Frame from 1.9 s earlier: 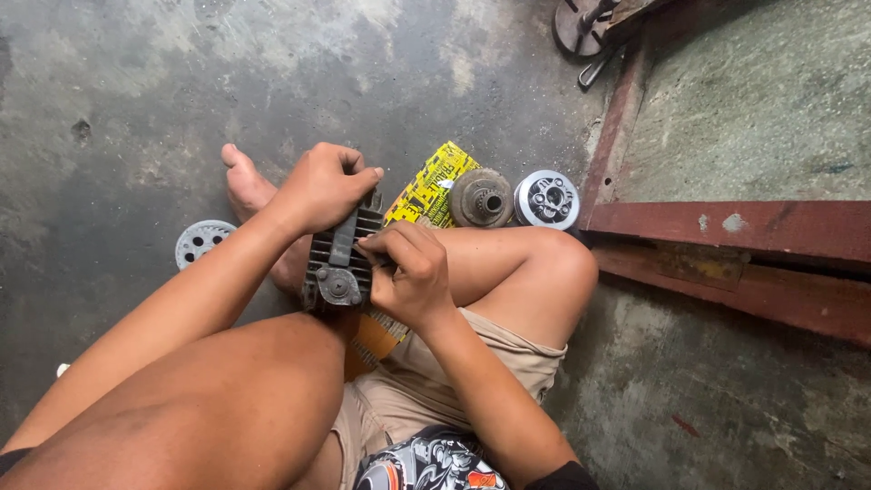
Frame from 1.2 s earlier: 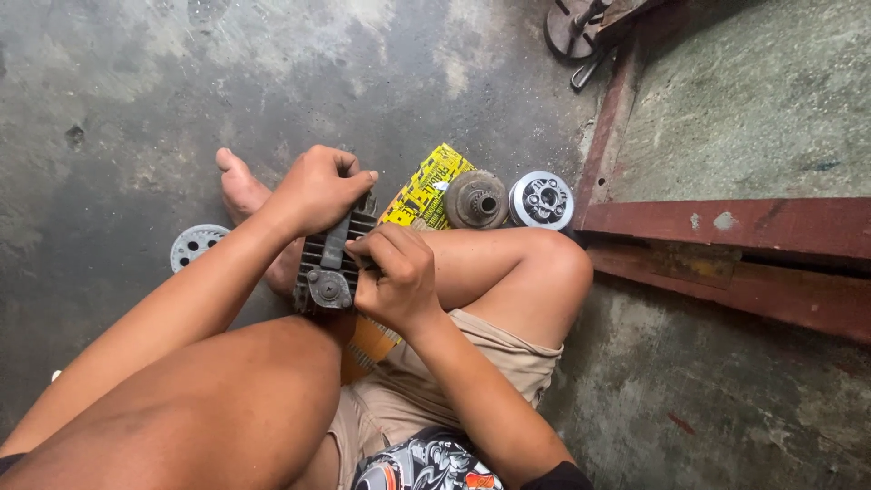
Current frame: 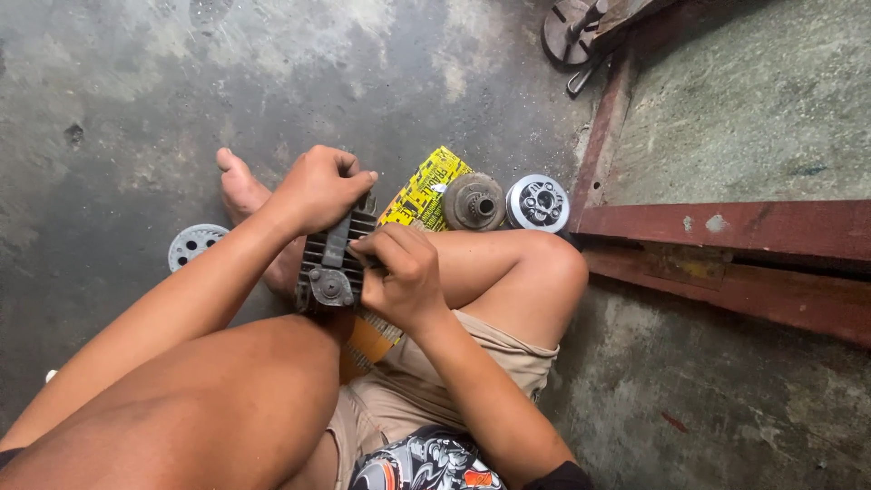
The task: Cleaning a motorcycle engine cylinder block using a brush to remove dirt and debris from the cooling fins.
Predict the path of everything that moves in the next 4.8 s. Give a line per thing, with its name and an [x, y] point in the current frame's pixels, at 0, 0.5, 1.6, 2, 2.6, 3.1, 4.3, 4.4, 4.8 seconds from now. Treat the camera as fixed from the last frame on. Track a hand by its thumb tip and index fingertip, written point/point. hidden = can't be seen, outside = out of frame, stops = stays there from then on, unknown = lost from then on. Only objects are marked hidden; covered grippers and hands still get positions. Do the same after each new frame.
small thin cleaning brush: [355, 253] [356, 253] [353, 254] [348, 255] [353, 255] [350, 256] [385, 251] [397, 245] [369, 265]
right hand: [358, 244]/[355, 251] [358, 244]/[355, 251] [356, 244]/[349, 252] [358, 245]/[345, 253] [363, 247]/[352, 254] [363, 247]/[348, 254] [391, 253]/[386, 254] [404, 247]/[403, 251] [365, 257]/[367, 263]

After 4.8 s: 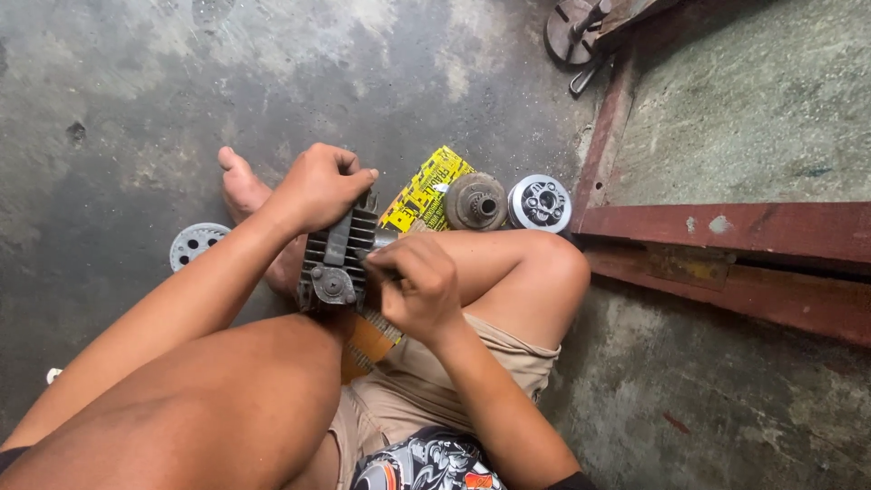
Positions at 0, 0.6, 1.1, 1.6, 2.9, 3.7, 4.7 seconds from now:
right hand: [367, 255]/[368, 261] [373, 267]/[375, 270] [371, 265]/[369, 269] [375, 271]/[374, 277] [368, 255]/[366, 262] stops

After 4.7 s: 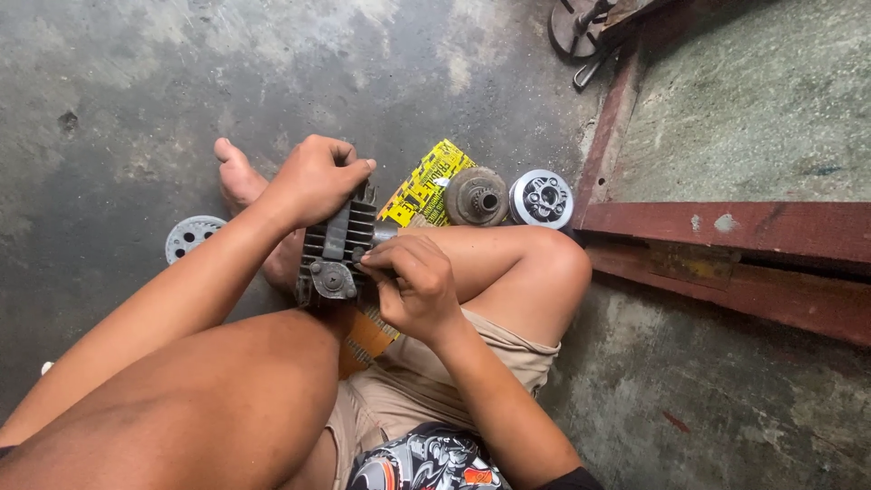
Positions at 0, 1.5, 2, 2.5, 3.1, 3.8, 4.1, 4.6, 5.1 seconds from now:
small thin cleaning brush: [363, 264] [356, 263] [356, 262] [360, 266] [363, 266] [343, 271] [369, 263] [362, 268] [354, 268]
right hand: [366, 259]/[366, 264] [356, 258]/[360, 263] [363, 254]/[360, 262] [363, 258]/[363, 267] [361, 255]/[363, 266] [348, 256]/[342, 269] [371, 255]/[370, 263] [366, 261]/[365, 269] [359, 260]/[359, 270]

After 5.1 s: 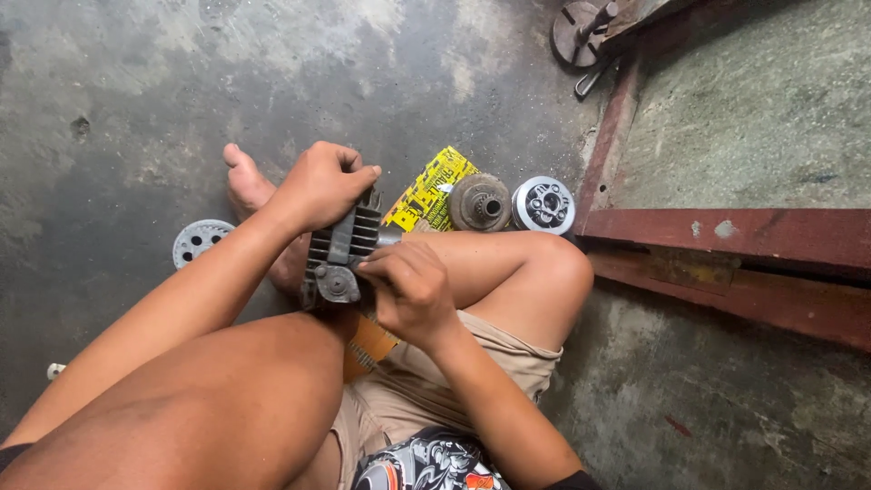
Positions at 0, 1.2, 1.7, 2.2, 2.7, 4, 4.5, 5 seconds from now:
small thin cleaning brush: [358, 269] [364, 280] [371, 286] [371, 286] [372, 282] [361, 289] [356, 258] [370, 215]
right hand: [362, 261]/[362, 271] [369, 274]/[366, 282] [377, 282]/[376, 289] [373, 282]/[374, 289] [373, 277]/[375, 283] [365, 280]/[364, 289] [362, 252]/[357, 258] [372, 206]/[372, 211]

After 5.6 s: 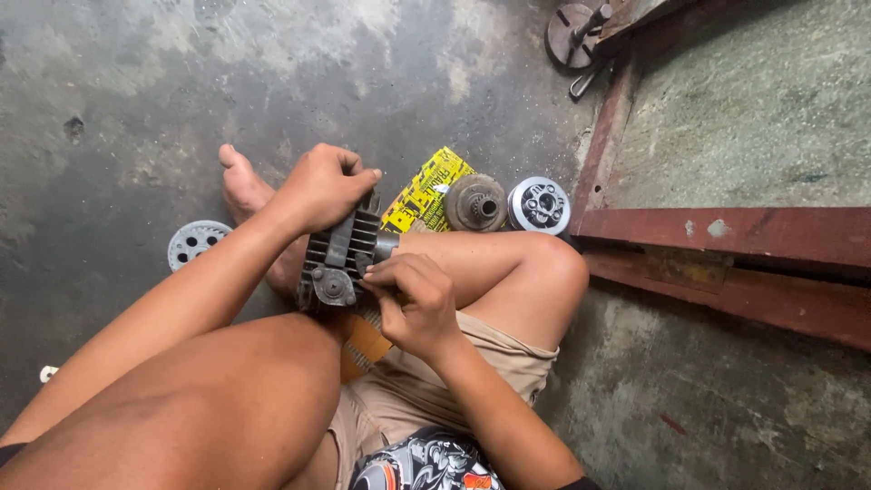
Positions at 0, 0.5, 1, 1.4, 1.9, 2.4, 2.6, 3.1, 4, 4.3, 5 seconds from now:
small thin cleaning brush: [365, 280] [366, 296] [364, 302] [362, 246] [371, 241] [362, 286] [362, 257] [364, 245] [365, 224] [367, 226] [358, 261]
right hand: [369, 277]/[369, 285] [370, 290]/[368, 296] [369, 298]/[366, 303] [362, 241]/[360, 246] [368, 236]/[369, 242] [365, 283]/[362, 290] [367, 249]/[365, 256] [365, 240]/[364, 246] [368, 218]/[364, 225] [364, 222]/[364, 228] [362, 257]/[359, 261]

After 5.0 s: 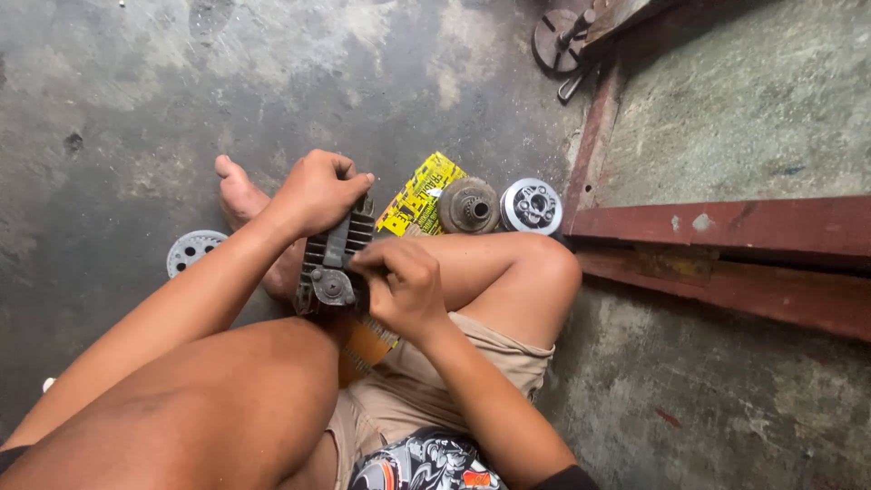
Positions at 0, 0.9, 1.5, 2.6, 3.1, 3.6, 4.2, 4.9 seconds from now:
right hand: [358, 260]/[355, 265] [360, 258]/[357, 262] [368, 250]/[362, 254] [359, 279]/[358, 279] [359, 288]/[360, 288] [358, 287]/[362, 288] [356, 286]/[363, 286] [351, 264]/[352, 270]

